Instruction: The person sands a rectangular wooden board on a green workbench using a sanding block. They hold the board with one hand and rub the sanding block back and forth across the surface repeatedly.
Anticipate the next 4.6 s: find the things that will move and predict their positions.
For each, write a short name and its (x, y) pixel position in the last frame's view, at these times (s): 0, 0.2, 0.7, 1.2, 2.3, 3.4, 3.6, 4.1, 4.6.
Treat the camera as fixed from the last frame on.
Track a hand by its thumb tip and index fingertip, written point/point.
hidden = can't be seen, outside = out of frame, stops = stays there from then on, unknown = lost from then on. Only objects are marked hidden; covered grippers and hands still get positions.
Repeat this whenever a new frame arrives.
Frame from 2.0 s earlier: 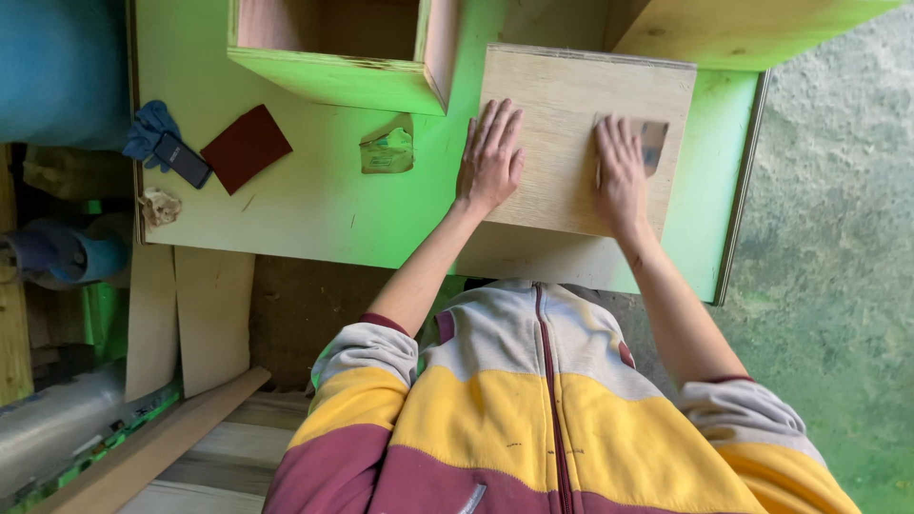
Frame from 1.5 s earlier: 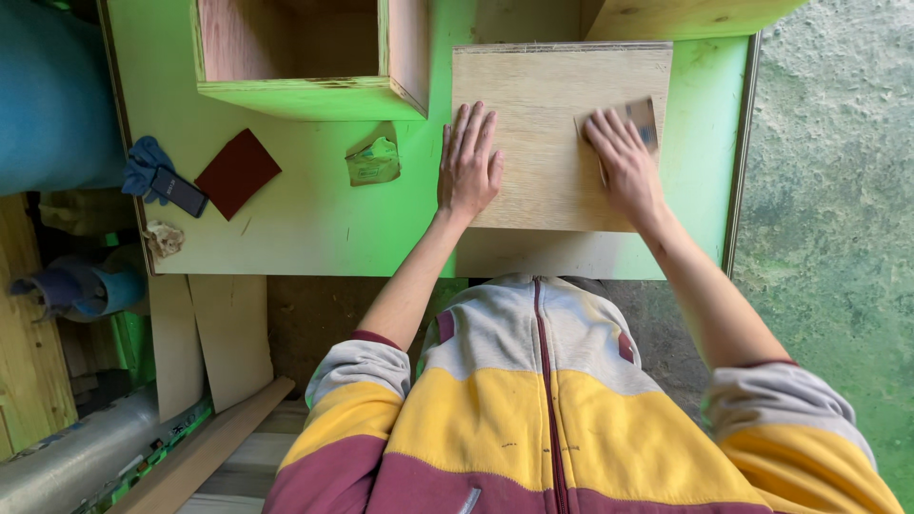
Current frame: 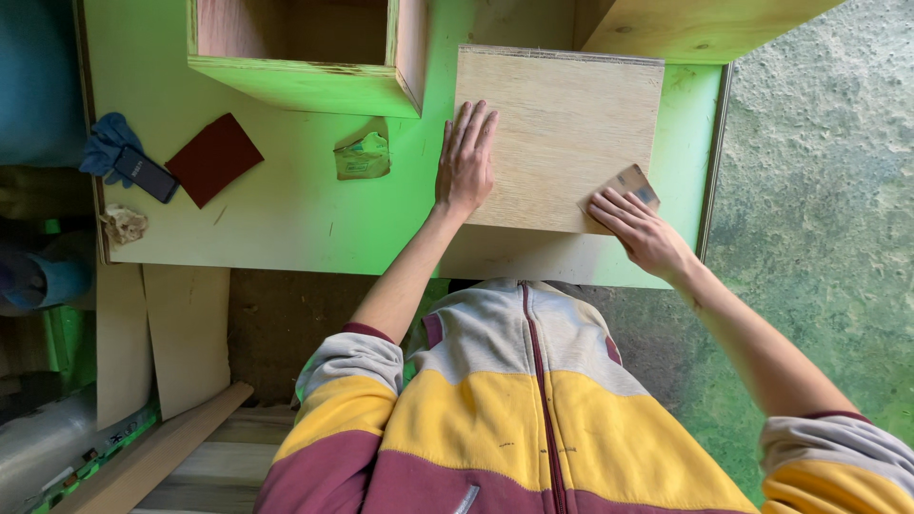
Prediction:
folded sandpaper piece: (621, 200) (608, 189) (570, 169) (585, 160) (533, 137) (601, 189) (625, 209) (536, 125) (598, 215)
right hand: (611, 227)/(586, 205) (593, 216)/(570, 197) (560, 201)/(535, 179) (572, 185)/(550, 159) (524, 195)/(497, 151) (583, 219)/(560, 198) (608, 239)/(585, 220) (513, 156)/(494, 125) (564, 241)/(553, 206)

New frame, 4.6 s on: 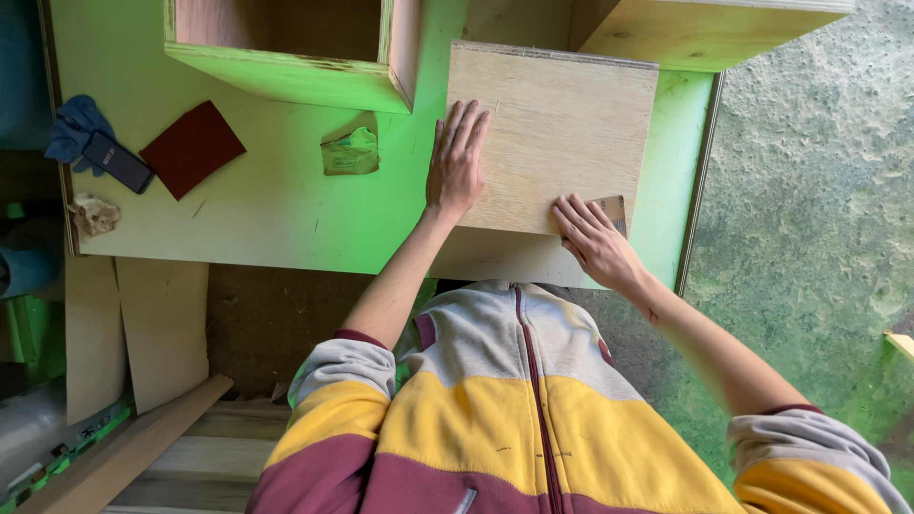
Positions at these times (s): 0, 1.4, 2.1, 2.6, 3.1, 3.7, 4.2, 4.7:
folded sandpaper piece: (594, 218) (543, 139) (566, 162) (588, 194) (533, 126) (597, 205) (540, 153) (579, 174)
right hand: (558, 243)/(549, 208) (522, 173)/(505, 149) (539, 183)/(524, 154) (573, 225)/(548, 202) (511, 155)/(491, 132) (578, 226)/(559, 208) (518, 174)/(499, 159) (563, 202)/(544, 189)

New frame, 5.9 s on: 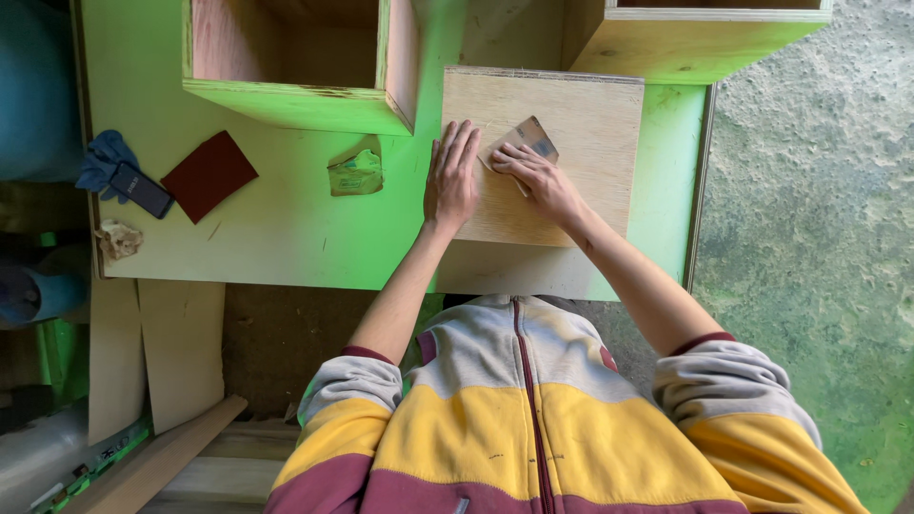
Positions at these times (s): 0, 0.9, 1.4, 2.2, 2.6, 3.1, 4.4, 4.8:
folded sandpaper piece: (520, 150) (514, 154) (601, 216) (589, 216) (602, 151) (599, 202) (602, 149) (587, 192)
right hand: (507, 172)/(492, 168) (509, 176)/(484, 170) (589, 231)/(571, 223) (575, 246)/(570, 234) (579, 166)/(571, 137) (570, 231)/(573, 196) (565, 154)/(588, 120) (551, 205)/(566, 167)

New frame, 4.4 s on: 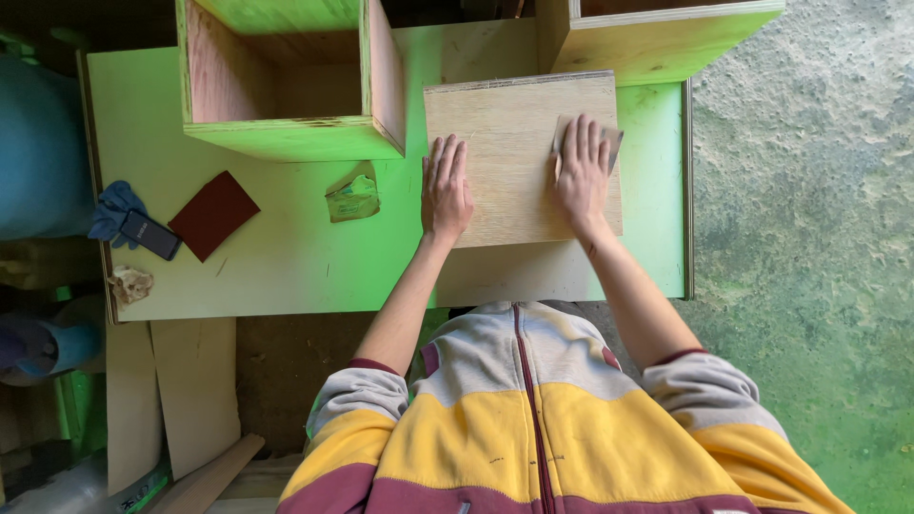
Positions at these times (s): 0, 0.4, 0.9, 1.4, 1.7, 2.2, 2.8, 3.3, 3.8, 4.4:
folded sandpaper piece: (588, 146) (578, 188) (584, 154) (579, 213) (586, 186) (588, 170) (598, 137) (583, 214) (579, 276) (581, 252)
left hand: (461, 177)/(463, 144) (461, 178)/(463, 145) (461, 178)/(463, 145) (462, 180)/(463, 146) (462, 178)/(463, 144) (463, 179)/(463, 144) (464, 177)/(464, 142) (462, 177)/(464, 144) (513, 125)/(486, 60) (507, 161)/(465, 105)
right hand: (554, 154)/(571, 119) (544, 204)/(555, 166) (548, 165)/(564, 129) (544, 232)/(553, 193) (554, 198)/(568, 162) (550, 184)/(557, 146) (563, 142)/(570, 106) (549, 231)/(547, 197) (586, 263)/(585, 239) (607, 226)/(607, 214)

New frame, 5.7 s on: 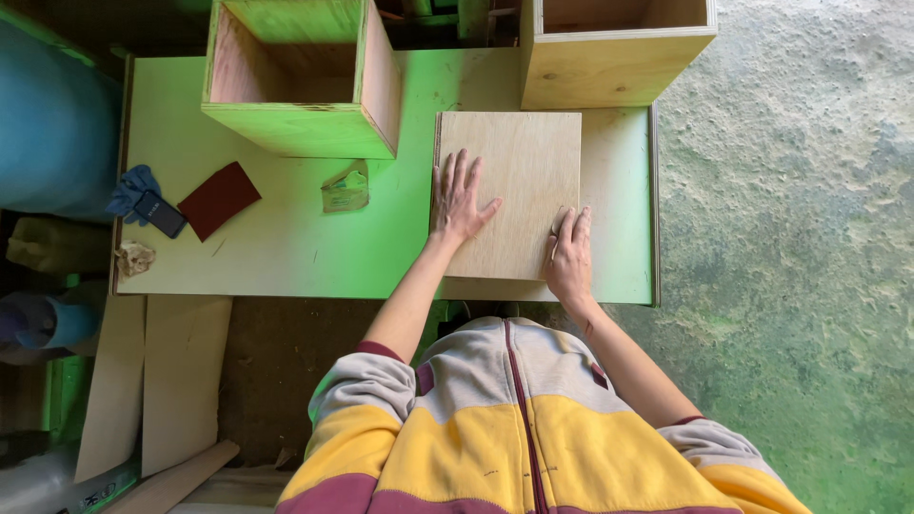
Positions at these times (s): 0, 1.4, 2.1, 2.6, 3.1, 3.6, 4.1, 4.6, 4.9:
plywood box: (507, 196) (506, 178) stops
folded sandpaper piece: (561, 238) (569, 122) (571, 173) (570, 177) (572, 143) (573, 204) (577, 130) (575, 201) (575, 208)
right hand: (553, 236)/(571, 208) (557, 130)/(565, 100) (562, 183)/(567, 157) (559, 189)/(562, 159) (561, 152)/(566, 123) (557, 223)/(557, 192) (559, 138)/(564, 108) (556, 220)/(557, 187) (559, 224)/(560, 193)

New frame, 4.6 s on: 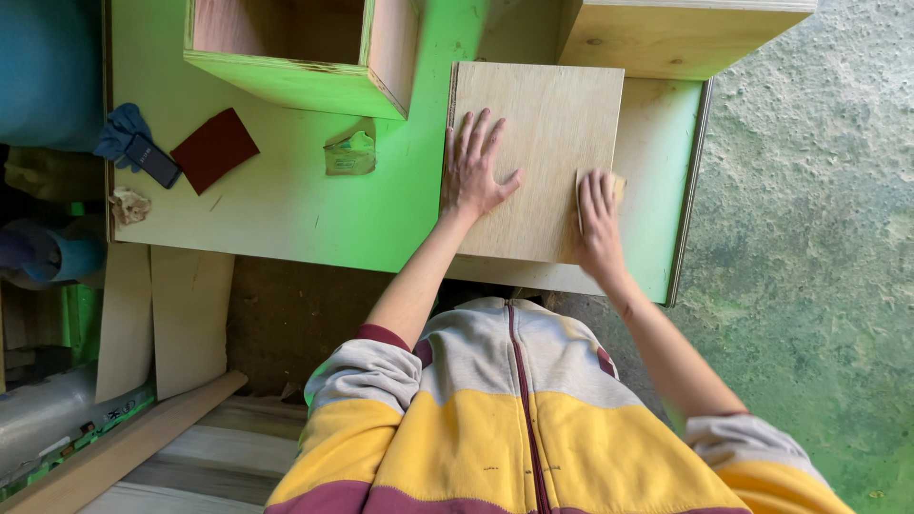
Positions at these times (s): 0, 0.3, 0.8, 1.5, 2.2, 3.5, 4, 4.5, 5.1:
folded sandpaper piece: (600, 194) (598, 202) (602, 138) (601, 136) (594, 202) (603, 115) (593, 206) (609, 92) (587, 225)
right hand: (575, 212)/(582, 177) (578, 217)/(584, 183) (585, 150)/(594, 116) (588, 144)/(598, 112) (584, 215)/(589, 182) (585, 122)/(596, 88) (562, 219)/(568, 184) (582, 101)/(594, 64) (554, 234)/(561, 200)

